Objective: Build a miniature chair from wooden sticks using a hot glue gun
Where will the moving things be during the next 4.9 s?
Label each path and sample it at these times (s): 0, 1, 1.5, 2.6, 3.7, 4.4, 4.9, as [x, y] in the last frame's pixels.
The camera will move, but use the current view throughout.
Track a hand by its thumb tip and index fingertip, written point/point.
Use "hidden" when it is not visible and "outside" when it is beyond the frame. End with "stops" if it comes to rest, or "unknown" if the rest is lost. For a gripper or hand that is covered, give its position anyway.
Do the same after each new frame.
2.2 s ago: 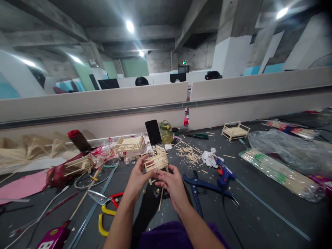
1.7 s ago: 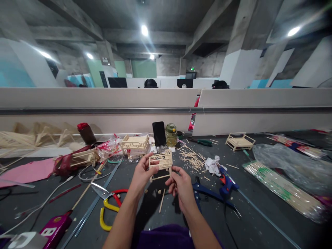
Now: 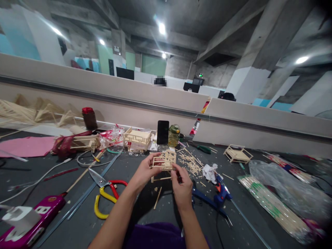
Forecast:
short wooden stick: hidden hidden [157, 193] [162, 163] stops
left hand: [164, 168]/[162, 154] [160, 162]/[159, 151] [159, 162]/[155, 148] [164, 168]/[163, 155] stops
right hand: [174, 171]/[172, 165] [156, 190]/[153, 190] [152, 192]/[149, 193] [171, 166]/[169, 163] [169, 167]/[166, 163] [178, 165]/[176, 158] [172, 167]/[170, 165]

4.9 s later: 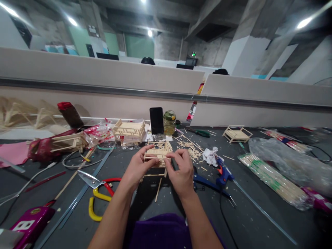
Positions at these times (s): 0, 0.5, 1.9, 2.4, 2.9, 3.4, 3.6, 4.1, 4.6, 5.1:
right hand: [169, 158]/[166, 156] [167, 160]/[164, 160] [178, 156]/[173, 149] [181, 155]/[175, 149] [178, 157]/[172, 151] [179, 157]/[173, 150] [176, 157]/[173, 151] [169, 160]/[174, 149] [169, 160]/[174, 149] [175, 157]/[174, 148]

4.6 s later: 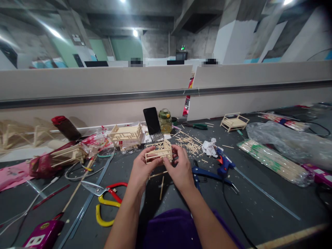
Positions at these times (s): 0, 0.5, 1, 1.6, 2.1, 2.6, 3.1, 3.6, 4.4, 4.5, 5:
blue-handled nippers: [198, 172] [198, 172] [198, 172] [198, 172] [193, 174] [179, 180] [169, 180] [175, 173] [176, 179] stops
short wooden stick: [156, 156] [157, 156] [157, 156] [156, 156] [156, 156] [154, 157] [155, 157] [155, 157] [163, 160] [163, 161] [164, 165]
left hand: [164, 159]/[156, 148] [163, 158]/[156, 148] [164, 157]/[157, 149] [163, 157]/[157, 149] [163, 157]/[157, 149] [163, 157]/[157, 149] [163, 158]/[157, 150] [163, 158]/[157, 150] [168, 164]/[164, 154] [169, 166]/[164, 156] [171, 167]/[166, 158]
right hand: [167, 158]/[170, 146] [172, 155]/[170, 146] [175, 152]/[172, 145] [196, 160]/[194, 154] [201, 182]/[201, 176] [189, 195]/[182, 187] [178, 191]/[169, 181] [182, 177]/[174, 176] [181, 172]/[178, 166] [180, 170]/[178, 164] [179, 173]/[176, 162]

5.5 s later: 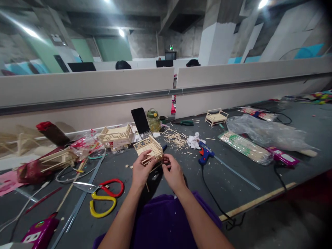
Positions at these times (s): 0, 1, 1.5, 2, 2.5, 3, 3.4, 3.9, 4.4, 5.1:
blue hot glue gun: [205, 153] [206, 151] [206, 151] [207, 150] [210, 149] [209, 149] [211, 149] [188, 155] [176, 164] [176, 165]
right hand: [165, 165]/[162, 156] [204, 158]/[207, 159] [202, 155]/[204, 159] [204, 154]/[205, 155] [201, 151]/[206, 152] [204, 150]/[206, 152] [206, 151]/[207, 151] [181, 162]/[177, 163] [174, 170]/[174, 166] [173, 170]/[173, 166]

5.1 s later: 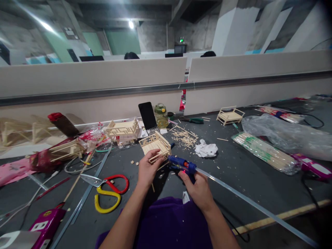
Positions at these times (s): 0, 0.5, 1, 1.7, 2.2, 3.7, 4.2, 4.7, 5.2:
right hand: [182, 172]/[181, 166] [183, 171]/[181, 170] [182, 170]/[181, 170] [183, 169]/[180, 174] [183, 168]/[181, 173] [183, 168]/[180, 172] [183, 168]/[179, 173] [180, 169]/[178, 168] [181, 169]/[179, 167]

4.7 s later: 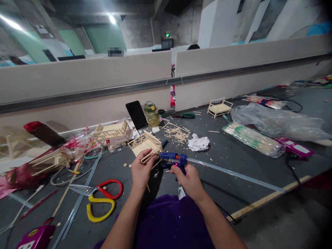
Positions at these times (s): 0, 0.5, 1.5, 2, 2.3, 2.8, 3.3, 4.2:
blue hot glue gun: [176, 159] [176, 159] [177, 159] [178, 159] [178, 160] [188, 154] [197, 146] [187, 149]
right hand: [173, 166]/[171, 165] [173, 166]/[172, 165] [174, 167]/[173, 166] [175, 166]/[173, 165] [175, 166]/[173, 168] [183, 159]/[179, 162] [193, 147]/[193, 147] [185, 150]/[183, 150]

